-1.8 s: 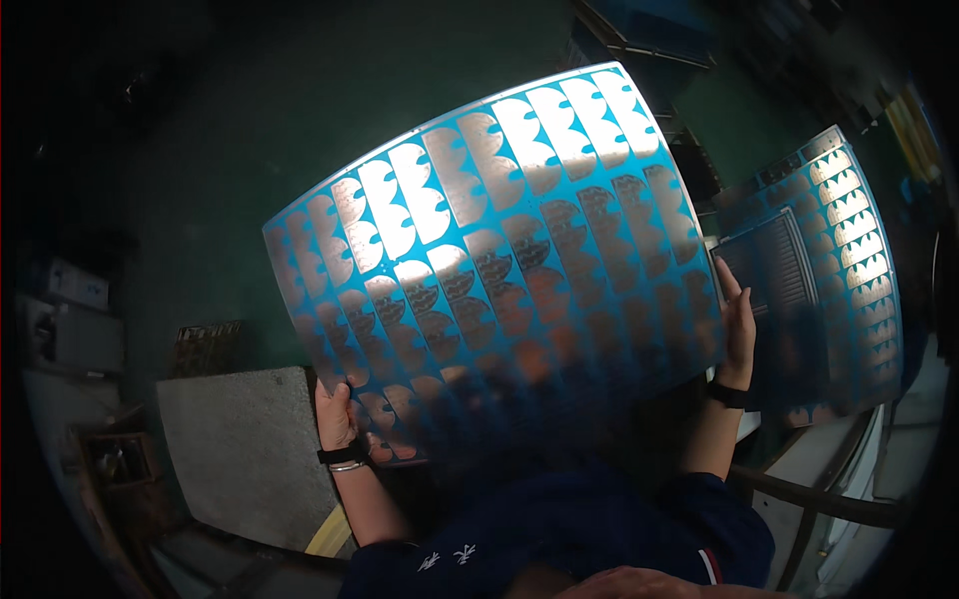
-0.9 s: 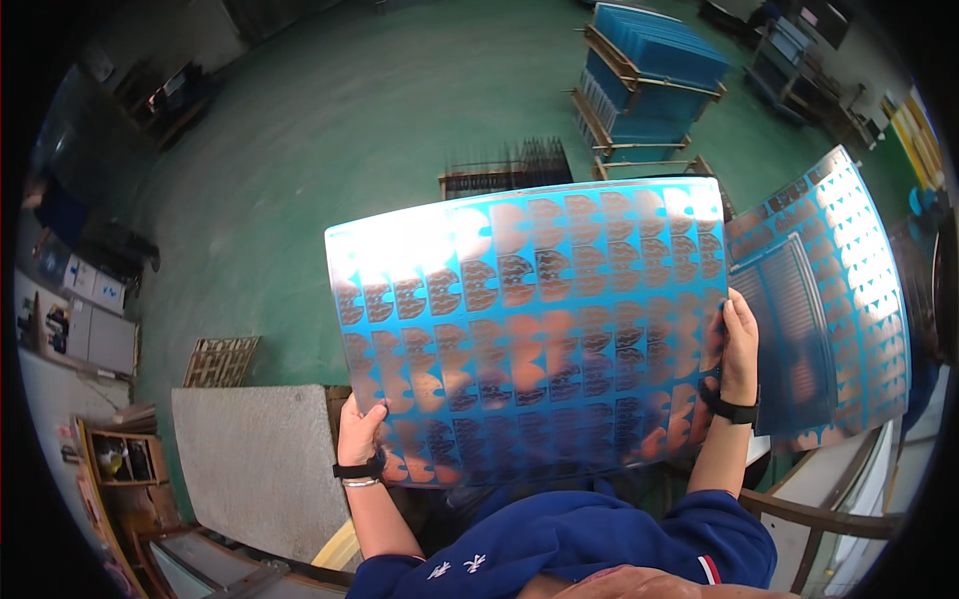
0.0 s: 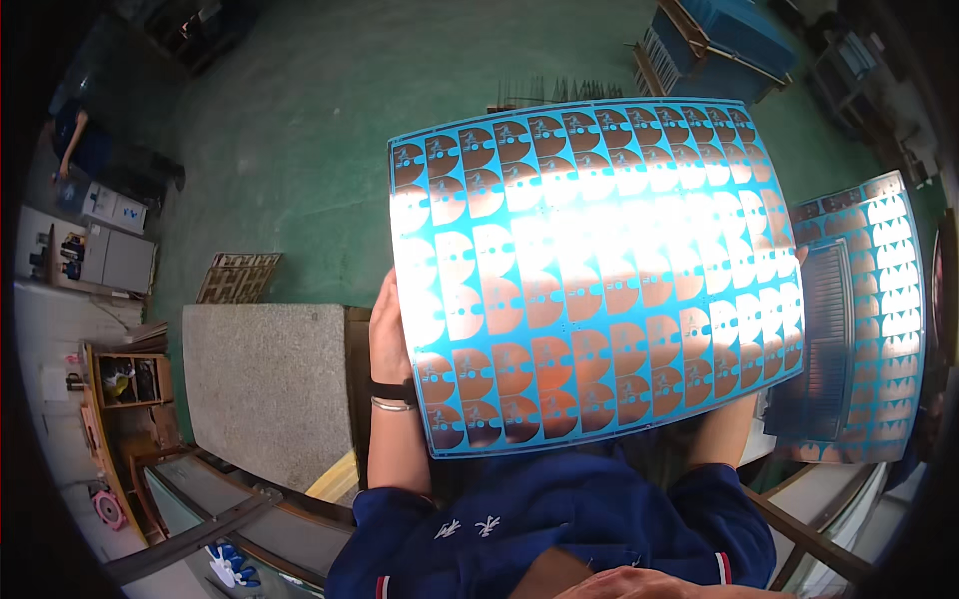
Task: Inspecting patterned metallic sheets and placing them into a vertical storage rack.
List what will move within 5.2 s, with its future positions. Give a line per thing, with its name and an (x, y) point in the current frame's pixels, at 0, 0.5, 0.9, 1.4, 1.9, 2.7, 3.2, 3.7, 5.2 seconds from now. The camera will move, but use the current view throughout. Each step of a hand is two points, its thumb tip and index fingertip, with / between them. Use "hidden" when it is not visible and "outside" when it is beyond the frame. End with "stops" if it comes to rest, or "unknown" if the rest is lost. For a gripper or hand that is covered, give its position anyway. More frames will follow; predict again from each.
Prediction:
blue patterned metal sheet: (599, 262) (583, 251) (570, 226) (560, 208) (559, 205) (663, 141) (643, 138) (582, 156) hidden
left hand: (404, 285)/(404, 253) (422, 277)/(426, 248) (429, 280)/(419, 246) (401, 300)/(388, 268) (368, 297)/(357, 279) (523, 266)/(526, 250) (508, 258)/(513, 249) (535, 234)/(541, 221) (512, 218)/(511, 214)
right hand: (786, 266)/(766, 237) (777, 297)/(762, 274) (757, 297)/(749, 279) (747, 300)/(744, 292) (738, 306)/(739, 276) (715, 290)/(733, 262) (704, 206)/(715, 180) (603, 197)/(608, 174) (592, 259)/(587, 237)

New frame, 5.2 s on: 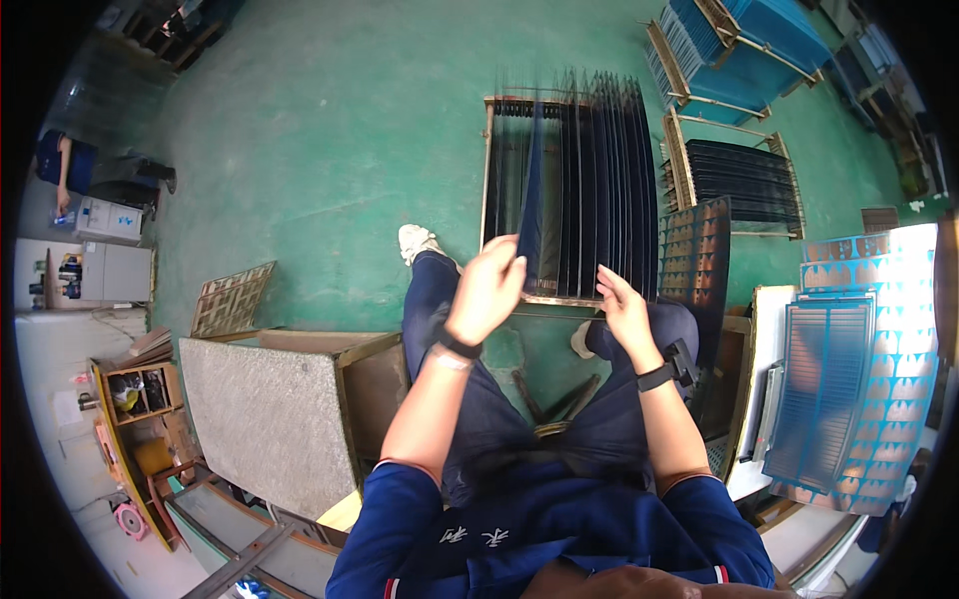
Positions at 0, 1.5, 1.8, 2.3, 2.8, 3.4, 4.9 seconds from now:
blue patterned metal sheet: (532, 187) (564, 320) (575, 316) (556, 322) (575, 323) (613, 341) (574, 281)
left hand: (519, 262)/(518, 255) (386, 379)/(395, 346) (372, 373)/(381, 343) (382, 392)/(381, 358) (399, 397)/(410, 369) (423, 376)/(421, 356) (397, 380)/(393, 330)
right hand: (607, 291)/(604, 266) (816, 366)/(809, 327) (820, 375)/(813, 333) (789, 336)/(772, 317) (795, 318)/(791, 299) (817, 319)/(811, 295) (776, 338)/(772, 329)

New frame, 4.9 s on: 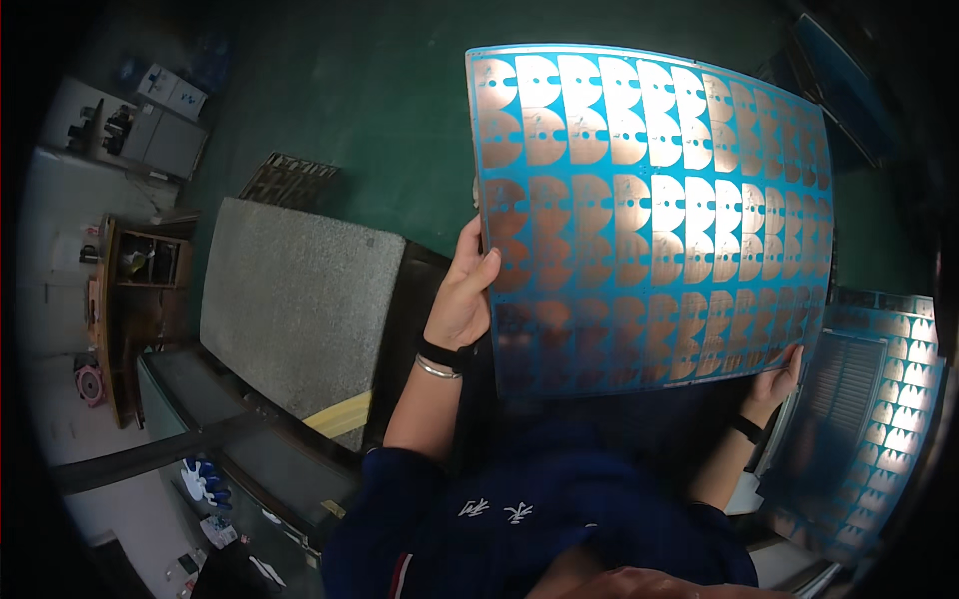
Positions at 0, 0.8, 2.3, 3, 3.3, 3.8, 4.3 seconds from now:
blue patterned metal sheet: (664, 225) (664, 213) (805, 200) (756, 170) (682, 160) (663, 162) hidden
left hand: (499, 250)/(501, 211) (468, 257)/(457, 215) (583, 269)/(596, 265) (595, 219)/(602, 212) (617, 223)/(627, 210) (622, 240)/(616, 233) (607, 197)/(606, 197)
right hand: (801, 350)/(800, 340) (796, 362)/(800, 335) (815, 318)/(813, 305) (805, 236)/(813, 217) (690, 204)/(700, 186) (663, 186)/(673, 161) (660, 263)/(663, 235)

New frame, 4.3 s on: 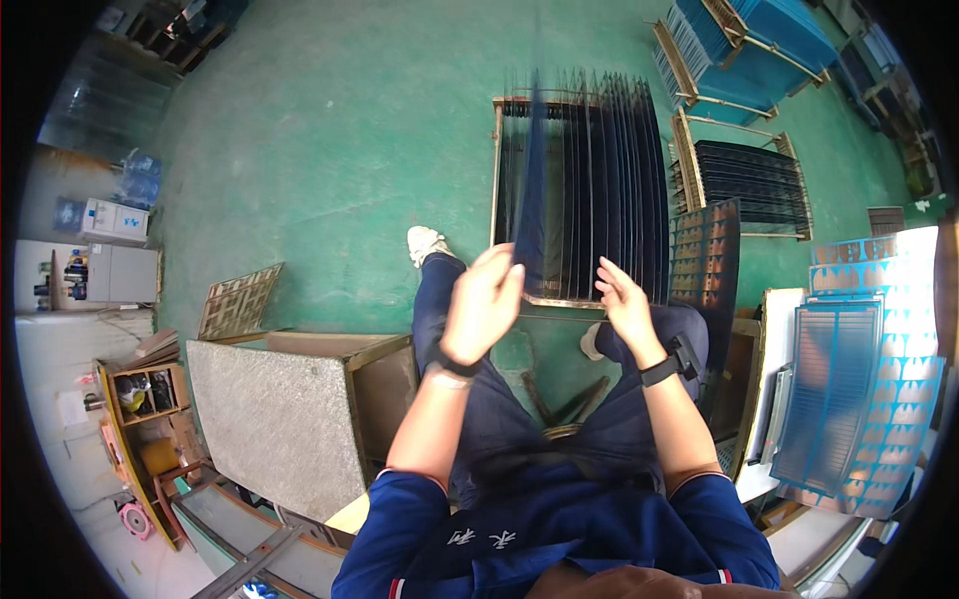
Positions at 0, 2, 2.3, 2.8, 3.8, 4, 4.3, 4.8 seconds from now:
blue patterned metal sheet: (530, 187) (593, 325) (577, 318) (617, 350) (705, 226) (723, 198) (641, 195) (585, 178)
left hand: (516, 268)/(517, 265) (386, 380)/(382, 343) (371, 380)/(362, 370) (387, 381)/(383, 348) (537, 318)/(543, 318) (564, 315)/(577, 317) (527, 267)/(529, 259) (541, 274)/(539, 268)
right hand: (607, 289)/(604, 258) (806, 353)/(800, 324) (831, 347)/(840, 328) (769, 341)/(807, 327) (750, 391)/(753, 351) (761, 346)/(764, 318) (666, 272)/(674, 243) (601, 220)/(611, 176)

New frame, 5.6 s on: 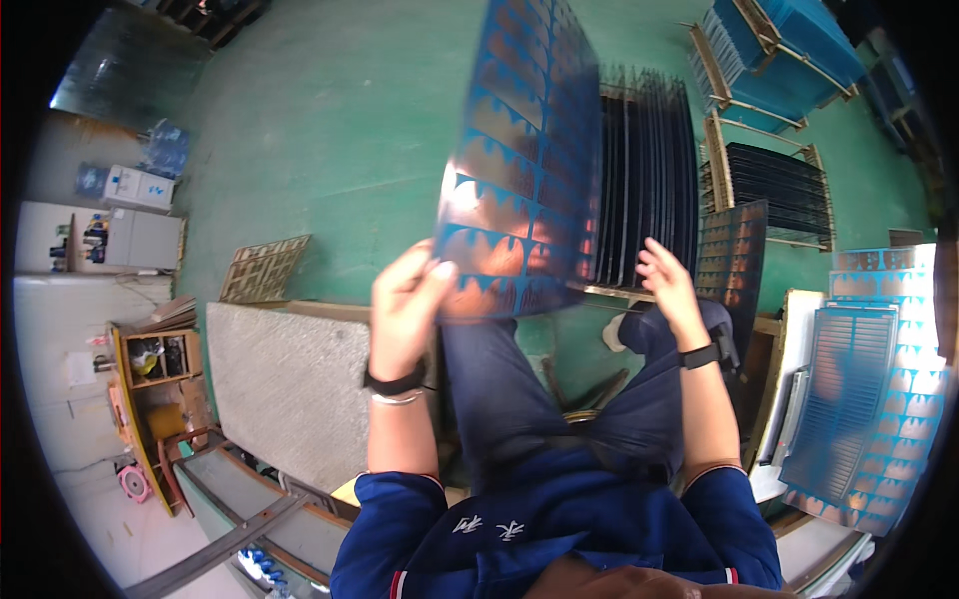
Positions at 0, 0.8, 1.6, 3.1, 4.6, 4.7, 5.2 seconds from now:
blue patterned metal sheet: (527, 165) (615, 258) (614, 222) (656, 291) (628, 258) (630, 250) (649, 219)
left hand: (448, 270)/(459, 258) (412, 343)/(427, 329) (398, 267)/(417, 248) (444, 293)/(443, 245) (455, 311)/(452, 267) (460, 318)/(455, 272) (473, 327)/(461, 279)
right hand: (648, 266)/(649, 239) (755, 270)/(737, 249) (763, 302)/(748, 273) (808, 246)/(807, 228) (766, 365)/(759, 333) (761, 364)/(756, 334) (758, 369)/(755, 344)

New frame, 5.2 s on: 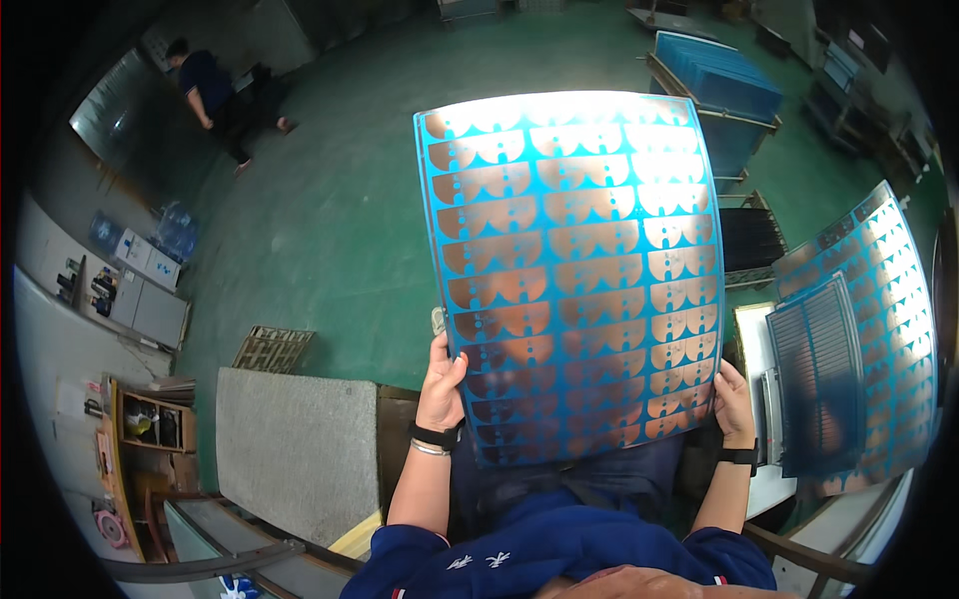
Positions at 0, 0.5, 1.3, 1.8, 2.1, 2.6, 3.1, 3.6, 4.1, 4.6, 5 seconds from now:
blue patterned metal sheet: (584, 270) (601, 280) (570, 234) (563, 246) (555, 253) hidden hidden hidden hidden hidden hidden
blue patterned metal sheet: hidden hidden hidden hidden hidden (544, 270) (618, 242) (630, 280) (601, 256) (579, 295) (574, 317)
left hand: (461, 359)/(452, 328) (473, 332)/(471, 308) (500, 337)/(503, 327) (536, 331)/(522, 302) (528, 332)/(519, 305) (520, 335)/(518, 307) (514, 326)/(505, 305) (484, 357)/(482, 323) (433, 375)/(458, 349) (414, 373)/(418, 364) (385, 367)/(387, 357)
right hand: (717, 376)/(710, 358) (724, 394)/(719, 375) (602, 309)/(610, 291) (585, 292)/(590, 263) (566, 301)/(568, 273) (530, 332)/(542, 311) (714, 302)/(706, 295) (758, 367)/(741, 350) (725, 325)/(722, 304) (795, 342)/(781, 324) (759, 324)/(758, 307)

